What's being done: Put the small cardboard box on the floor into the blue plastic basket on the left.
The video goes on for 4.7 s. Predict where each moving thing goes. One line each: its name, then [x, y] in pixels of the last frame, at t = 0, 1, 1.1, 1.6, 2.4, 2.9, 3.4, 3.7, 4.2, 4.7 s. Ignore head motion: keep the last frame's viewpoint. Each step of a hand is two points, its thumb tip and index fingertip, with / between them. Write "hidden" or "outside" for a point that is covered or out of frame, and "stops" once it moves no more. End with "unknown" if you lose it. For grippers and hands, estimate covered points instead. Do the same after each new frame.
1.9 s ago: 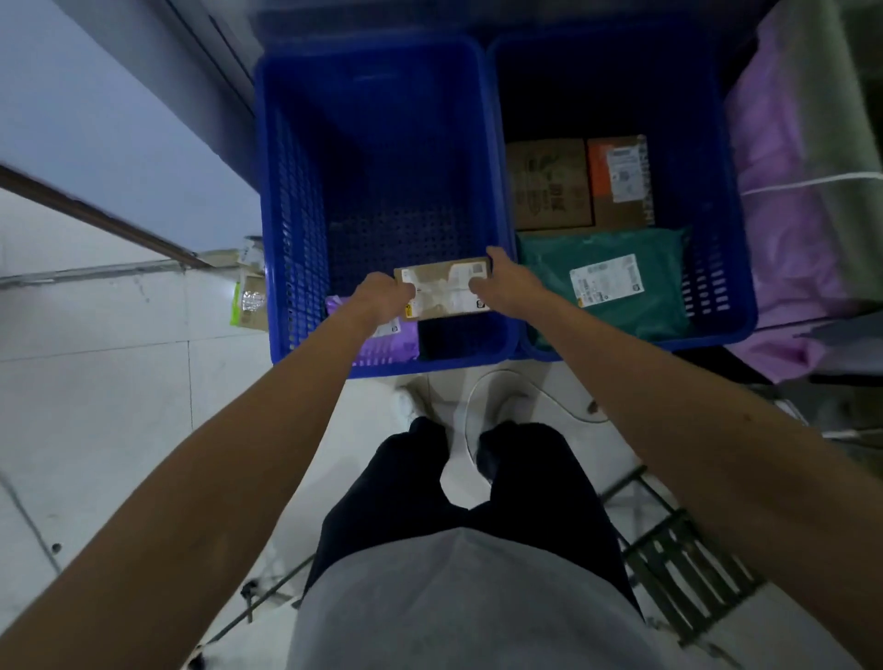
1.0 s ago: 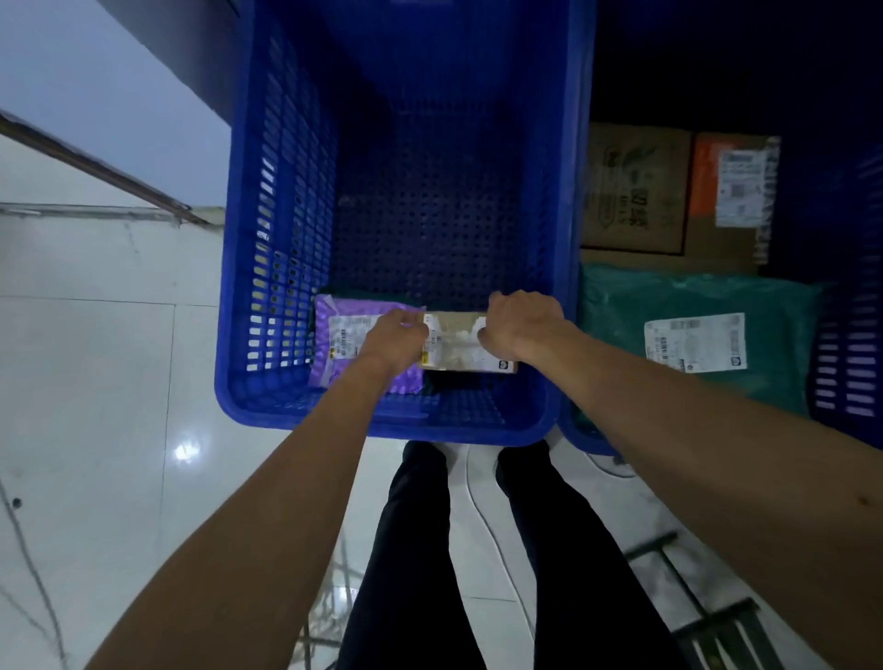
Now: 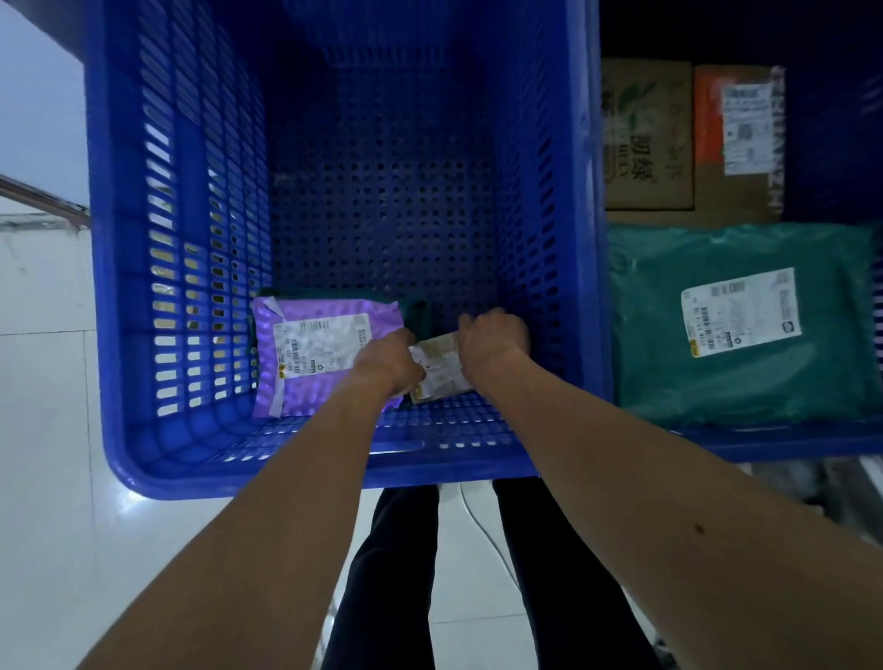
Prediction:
left hand: [420, 370]/[409, 336] [420, 368]/[407, 351] [423, 368]/[408, 348] [406, 370]/[404, 350] [400, 346]/[400, 337] [386, 369]/[416, 347] [428, 386]/[424, 345] [397, 415]/[388, 354] [249, 486]/[239, 375] outside
right hand: [478, 352]/[479, 319] [456, 371]/[454, 333] [448, 377]/[437, 326] [436, 405]/[430, 330] [469, 353]/[477, 345] [469, 371]/[470, 334] [445, 405]/[457, 382] [435, 454]/[455, 441] [345, 536]/[417, 497] outside

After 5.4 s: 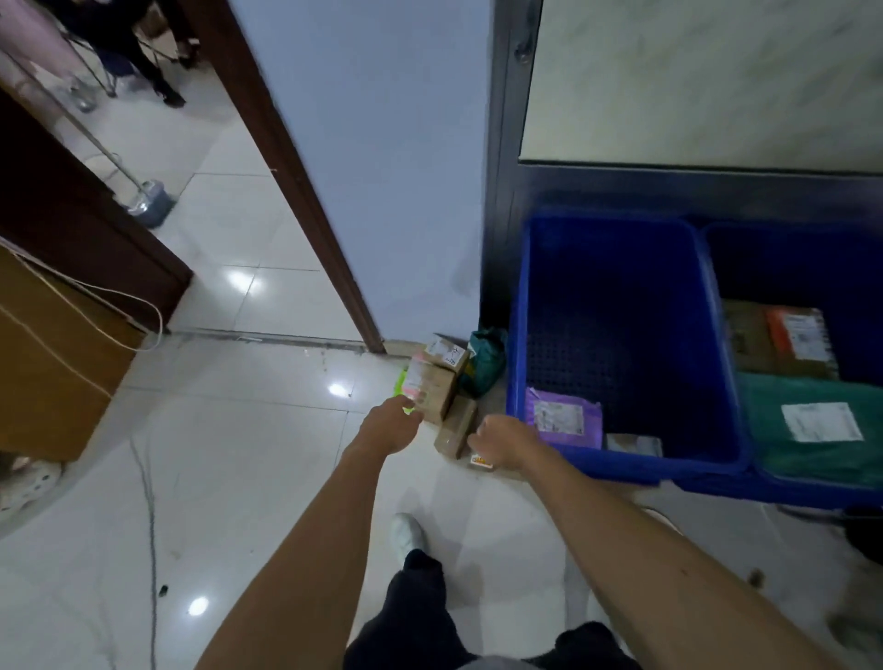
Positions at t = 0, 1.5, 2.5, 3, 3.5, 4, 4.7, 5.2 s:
small cardboard box with white label and yellow end sticker: [481, 460] [483, 442] [463, 424] [481, 413] [603, 405] [660, 384] [658, 344] [651, 391]
left hand: [421, 411]/[413, 406] [473, 452]/[476, 454] [449, 428]/[448, 440] [457, 408]/[452, 418] [587, 421]/[569, 413] [649, 375]/[624, 379] [651, 345]/[617, 354] [633, 396]/[612, 394]
right hand: [472, 437]/[484, 444] [476, 461]/[488, 451] [449, 453]/[481, 429] [459, 465]/[491, 418] [612, 430]/[644, 393] [699, 411]/[691, 377] [683, 357]/[702, 360] [676, 391]/[684, 372]

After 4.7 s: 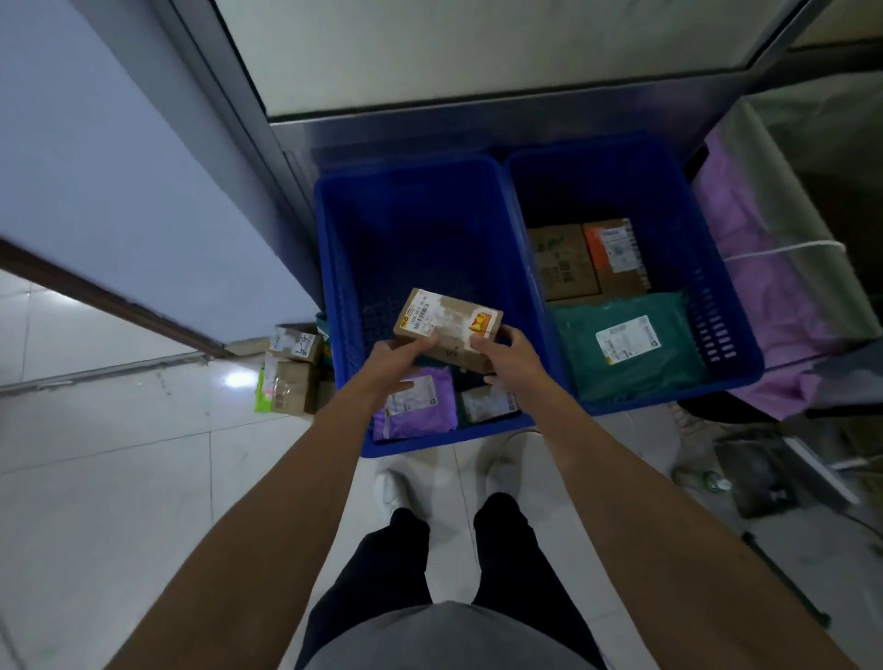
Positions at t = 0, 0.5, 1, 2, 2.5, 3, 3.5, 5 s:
small cardboard box with white label and yellow end sticker: [448, 327] [472, 360] [486, 392] [488, 400] stops
oblong cardboard box with yellow-red sticker and handwriting: [326, 395] [326, 395] [326, 395] [326, 395] [326, 395] [326, 395] [326, 395] [328, 415]
left hand: [436, 336]/[418, 342] [457, 369]/[441, 369] [474, 389]/[461, 373] [473, 379]/[463, 364] [439, 397]/[428, 383] [245, 427]/[255, 424] [177, 479]/[194, 477] [321, 428]/[321, 424]
right hand: [472, 338]/[501, 328] [492, 357]/[501, 332] [497, 388]/[506, 359] [508, 384]/[513, 370] [478, 401]/[486, 385] [356, 437]/[373, 431] [267, 489]/[289, 484] [321, 429]/[343, 423]

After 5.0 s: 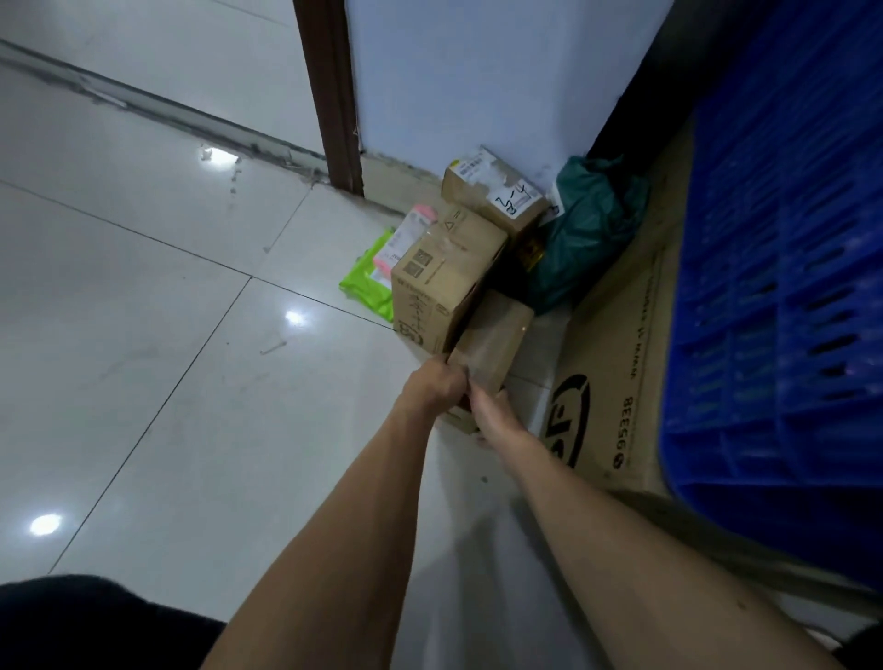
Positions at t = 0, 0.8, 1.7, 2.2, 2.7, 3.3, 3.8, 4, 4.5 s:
oblong cardboard box with yellow-red sticker and handwriting: [486, 352] hidden hidden hidden hidden outside outside outside outside

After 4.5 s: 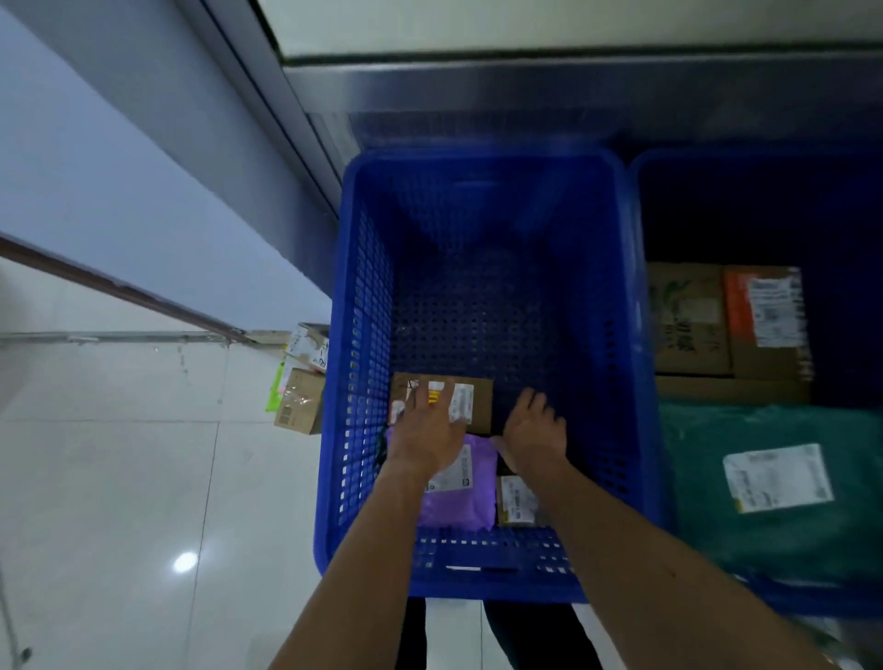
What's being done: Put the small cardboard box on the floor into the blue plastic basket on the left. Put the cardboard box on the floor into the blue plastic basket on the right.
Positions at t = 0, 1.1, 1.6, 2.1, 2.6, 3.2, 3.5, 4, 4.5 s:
larger cardboard box marked 2-2: [301, 401] [301, 401] [301, 401] [301, 401] [301, 401] [303, 413] [307, 425] [298, 435] [193, 477]
left hand: [461, 416]/[446, 373] [267, 479]/[236, 386] outside/[38, 448] [40, 553]/[64, 507] [245, 465]/[245, 434] [285, 422]/[286, 420] [287, 434]/[298, 434] [276, 459]/[292, 443] [170, 487]/[169, 502]
right hand: [494, 428]/[534, 387] [429, 498]/[455, 465] [224, 623]/[220, 645] [197, 586]/[227, 566] [275, 474]/[293, 466] [288, 411]/[322, 386] [282, 426]/[339, 396] [285, 439]/[343, 413] [188, 485]/[297, 438]

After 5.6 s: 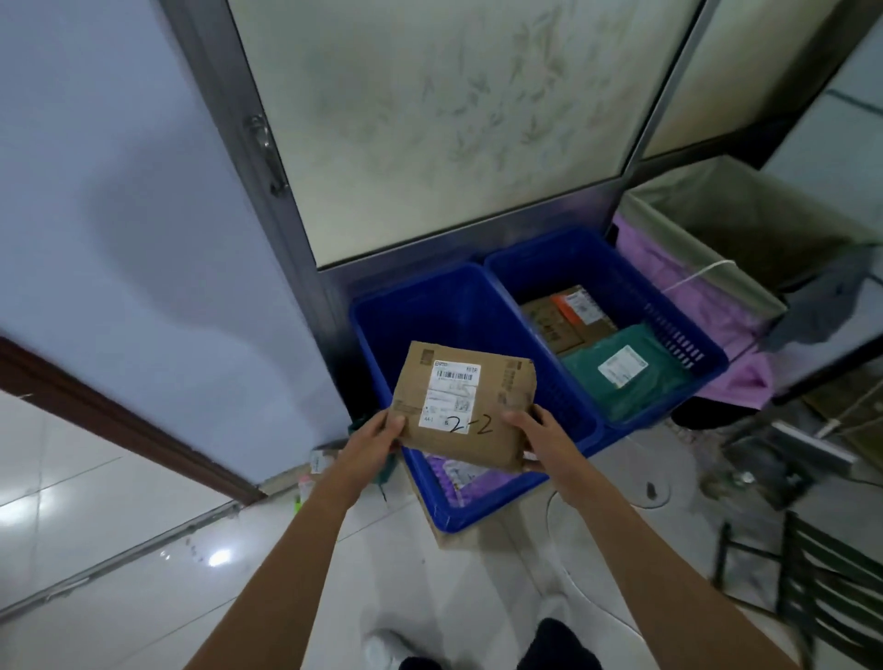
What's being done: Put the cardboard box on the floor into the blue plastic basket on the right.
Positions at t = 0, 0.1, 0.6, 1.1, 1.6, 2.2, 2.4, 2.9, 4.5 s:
larger cardboard box marked 2-2: [464, 405] [484, 396] [640, 333] [655, 295] [639, 241] [622, 240] [601, 258] [570, 316] [631, 284]
left hand: [403, 414]/[409, 411] [424, 407]/[429, 399] [568, 362]/[560, 347] [581, 324]/[584, 326] [575, 269]/[568, 269] [578, 274]/[586, 284] [561, 289]/[568, 300] [559, 332]/[537, 328] [614, 269]/[581, 265]
right hand: [500, 411]/[519, 407] [522, 401]/[530, 397] [657, 337]/[645, 331] [675, 304]/[667, 289] [664, 258]/[663, 242] [639, 251]/[632, 239] [621, 267]/[610, 257] [591, 324]/[592, 326] [657, 281]/[649, 293]

